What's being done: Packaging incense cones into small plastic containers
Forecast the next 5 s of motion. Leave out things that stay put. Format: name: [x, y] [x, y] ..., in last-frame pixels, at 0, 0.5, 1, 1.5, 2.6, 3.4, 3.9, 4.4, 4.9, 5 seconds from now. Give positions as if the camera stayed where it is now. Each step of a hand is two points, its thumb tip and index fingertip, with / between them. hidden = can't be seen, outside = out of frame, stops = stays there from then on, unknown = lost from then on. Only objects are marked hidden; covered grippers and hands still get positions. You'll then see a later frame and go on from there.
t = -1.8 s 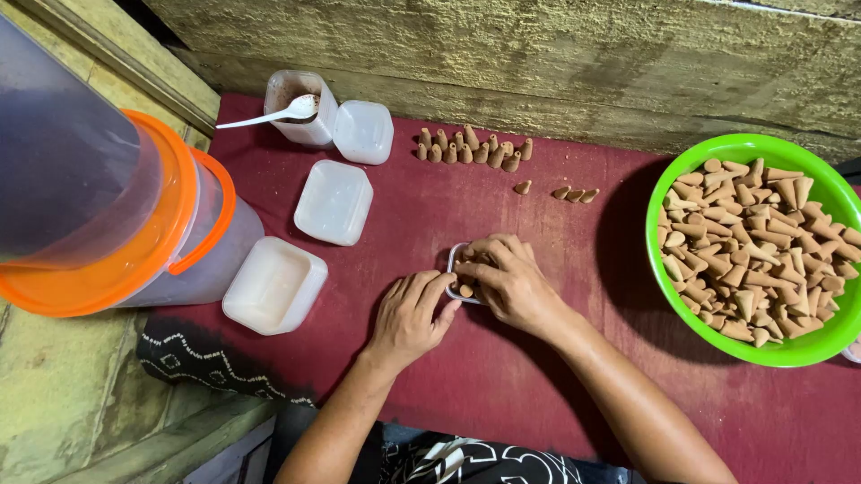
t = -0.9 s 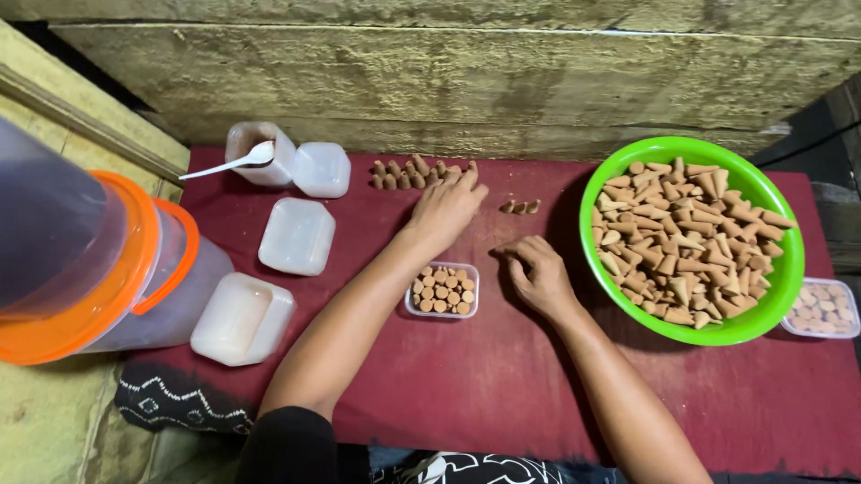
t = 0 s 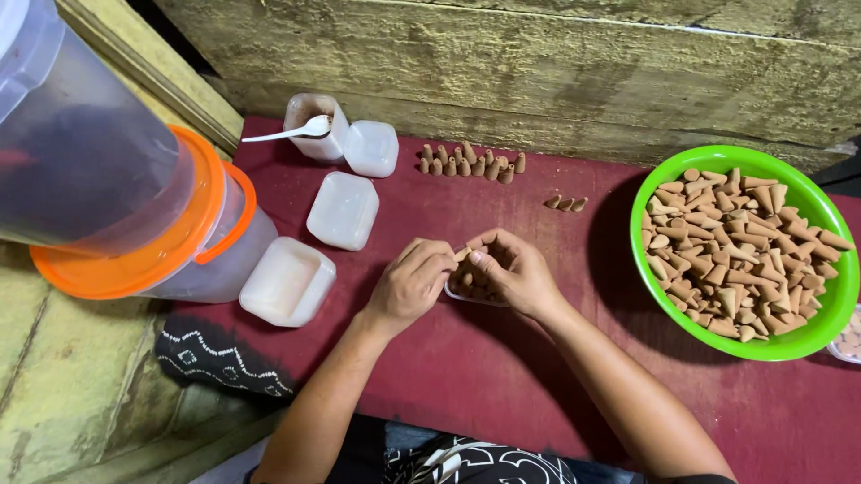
left hand: [450, 265]/[455, 268] [450, 311]/[451, 249] [446, 304]/[456, 255] [448, 303]/[455, 259] [451, 296]/[450, 295] [453, 298]/[456, 276] [453, 293]/[458, 279] [448, 294]/[452, 268] [435, 285]/[448, 263] [436, 287]/[448, 265]
right hand: [470, 258]/[466, 248] [450, 299]/[453, 284] [456, 296]/[448, 292] [475, 307]/[469, 299] [580, 221]/[583, 216] [463, 259]/[457, 248] [459, 261]/[462, 254] [458, 265]/[458, 268] [465, 266]/[460, 270] [484, 258]/[466, 249]

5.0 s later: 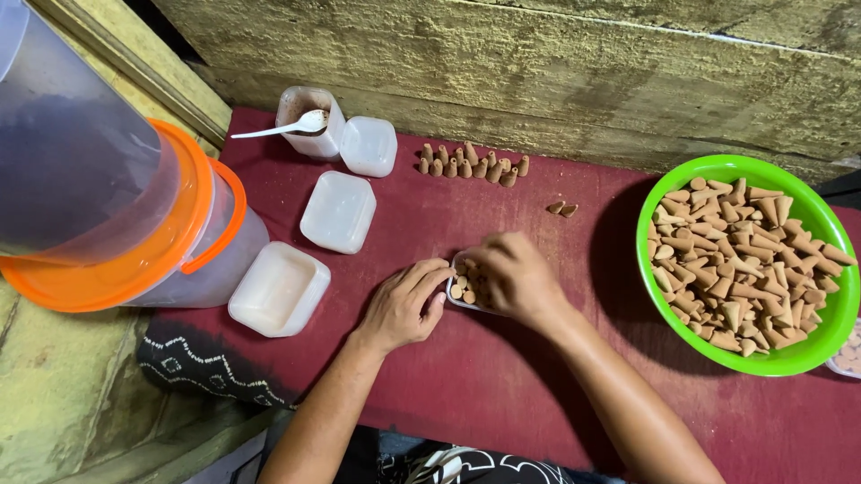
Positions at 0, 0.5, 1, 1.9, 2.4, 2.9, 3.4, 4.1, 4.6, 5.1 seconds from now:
tan incense cone: [569, 210] [569, 210] [569, 210] [580, 210] [555, 245] [525, 286] [522, 295] [501, 304] hidden hidden
left hand: [440, 294]/[453, 272] [458, 309]/[461, 291] [463, 304]/[475, 272] [479, 305]/[481, 288] [473, 301]/[487, 285] [469, 292]/[478, 273] [478, 312]/[495, 293] [485, 309]/[490, 301] [486, 311]/[487, 299] [480, 315]/[487, 286]
right hand: [489, 264]/[471, 254] [513, 302]/[505, 274] [510, 314]/[496, 289] [577, 213]/[583, 212] [542, 280]/[540, 266] [538, 294]/[531, 277] [529, 301]/[533, 286] [502, 311]/[505, 300] [496, 312]/[497, 308] [502, 326]/[499, 311]

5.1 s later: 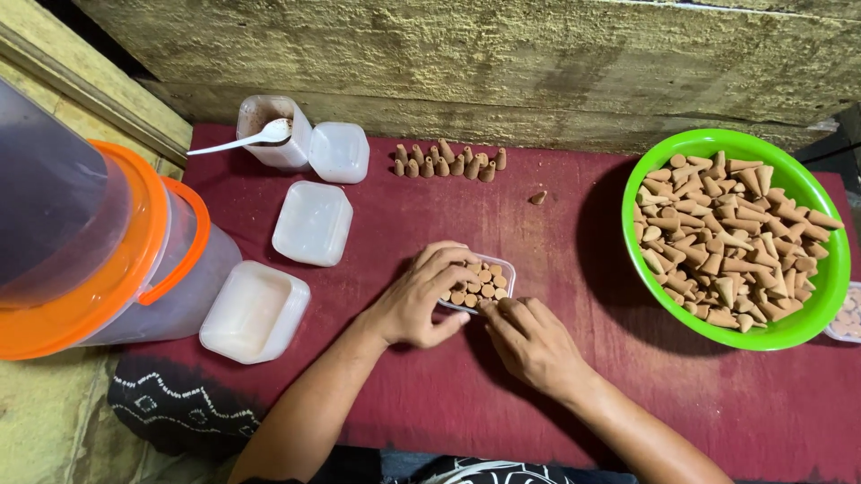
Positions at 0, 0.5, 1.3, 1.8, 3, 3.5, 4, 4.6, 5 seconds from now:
small clear container of incense cones: [478, 284] [475, 286] [475, 284] [474, 285] [475, 290] [478, 287] [477, 286] [516, 273] [499, 282]
tan incense cone: [538, 198] [538, 198] [532, 202] [496, 265] hidden hidden hidden hidden hidden
left hand: [469, 319]/[473, 287] [466, 315]/[466, 293] [459, 297]/[468, 275] [467, 320]/[472, 264] [461, 324]/[473, 258] [459, 312]/[466, 294] [453, 310]/[461, 289] [517, 264]/[521, 230] [505, 277]/[503, 243]
right hand: [493, 328]/[488, 313] [490, 320]/[485, 294] [532, 209]/[538, 202] [493, 266]/[491, 244] [513, 289]/[502, 260] [491, 316]/[477, 296] [496, 319]/[500, 252] [527, 294]/[549, 254] [516, 312]/[513, 265]

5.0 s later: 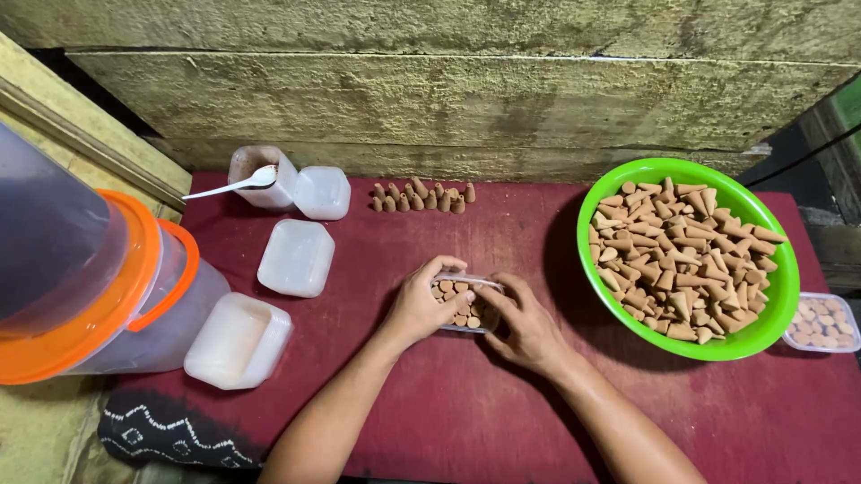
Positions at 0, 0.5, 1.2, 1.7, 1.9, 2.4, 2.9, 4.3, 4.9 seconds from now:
tan incense cone: hidden hidden hidden hidden hidden hidden [529, 279] [466, 287] [471, 284]
left hand: [469, 298]/[466, 266] [463, 295]/[464, 284] [454, 292]/[457, 281] [464, 290]/[466, 282] stops
right hand: [486, 332]/[477, 286] [484, 332]/[476, 292] [477, 332]/[476, 292] [508, 350]/[495, 321] [616, 326]/[592, 309] [682, 256]/[685, 250] [523, 292]/[524, 269] [478, 292]/[471, 292] [487, 293]/[479, 296]

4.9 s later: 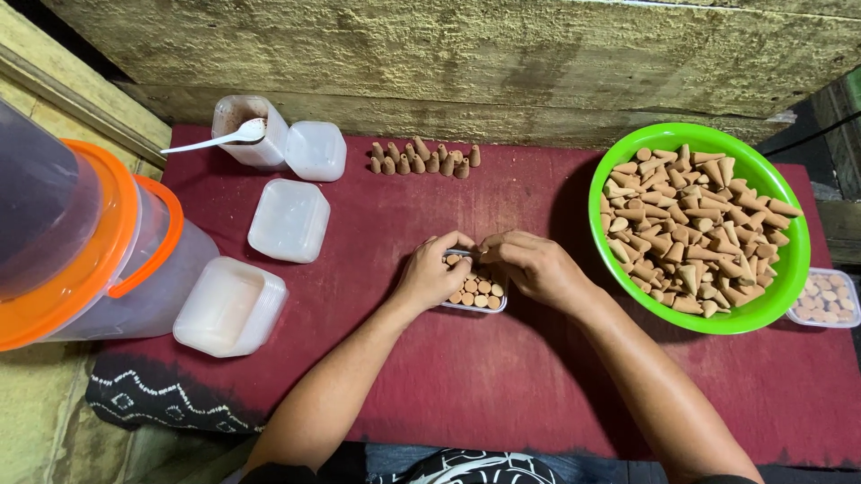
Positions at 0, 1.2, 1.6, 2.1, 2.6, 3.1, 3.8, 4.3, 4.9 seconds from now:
small clear container of incense cones: [474, 281] [473, 279] [470, 278] [474, 278] [472, 278] [474, 275] [470, 276] [471, 284] [493, 284]
left hand: [468, 263]/[474, 248] [457, 258]/[466, 236] [457, 317]/[464, 265] [454, 301]/[464, 274] [449, 305]/[465, 289] [451, 303]/[455, 290] [444, 309]/[448, 245] [441, 301]/[461, 255] [487, 334]/[483, 244]
right hand: [492, 261]/[485, 264] [507, 265]/[491, 252] [484, 315]/[481, 267] [496, 307]/[475, 285] [494, 311]/[482, 294] [505, 307]/[497, 293] [466, 303]/[449, 286] [475, 308]/[462, 285] [497, 321]/[514, 250]

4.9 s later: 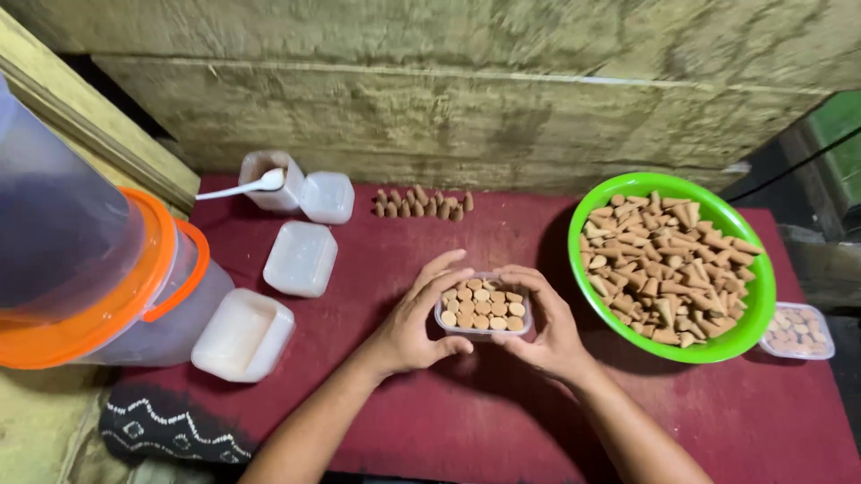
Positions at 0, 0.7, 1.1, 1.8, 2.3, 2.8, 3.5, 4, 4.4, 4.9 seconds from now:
small clear container of incense cones: [483, 307] [507, 303] [507, 301] [501, 296] [498, 298] [481, 288] [495, 289] [494, 296] stops
left hand: [477, 350]/[473, 270] [501, 327]/[500, 282] [501, 326]/[500, 276] [502, 304]/[488, 278] [481, 288]/[483, 282] [474, 277]/[482, 250] [490, 284]/[493, 249] [483, 275]/[494, 264] [495, 287]/[493, 261] [507, 293]/[499, 260]
right hand: [488, 341]/[502, 277] [506, 325]/[518, 283] [503, 323]/[519, 273] [506, 316]/[517, 274] [503, 307]/[509, 285] [497, 312]/[482, 300] [512, 293]/[511, 257] [515, 288]/[512, 260] [502, 298]/[514, 254] [499, 297]/[511, 257]

